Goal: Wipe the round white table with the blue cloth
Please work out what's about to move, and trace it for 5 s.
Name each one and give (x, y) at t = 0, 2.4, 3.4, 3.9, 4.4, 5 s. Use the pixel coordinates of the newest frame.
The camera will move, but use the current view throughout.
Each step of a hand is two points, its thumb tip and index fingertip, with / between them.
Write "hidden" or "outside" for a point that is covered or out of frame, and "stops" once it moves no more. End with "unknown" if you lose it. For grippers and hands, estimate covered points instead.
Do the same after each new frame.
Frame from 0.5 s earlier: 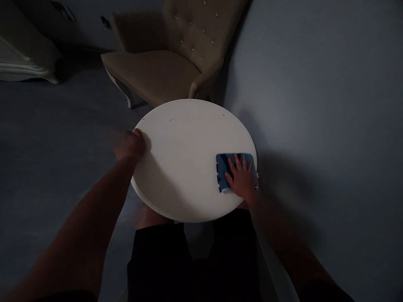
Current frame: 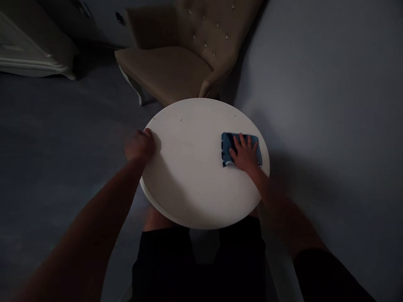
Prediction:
blue cloth: (241, 150) (227, 216) (220, 166) (211, 168) (204, 110) (203, 208)
right hand: (230, 149)/(234, 136) (213, 217)/(217, 196) (207, 166)/(212, 151) (198, 169)/(201, 152) (191, 105)/(198, 97) (185, 217)/(185, 193)

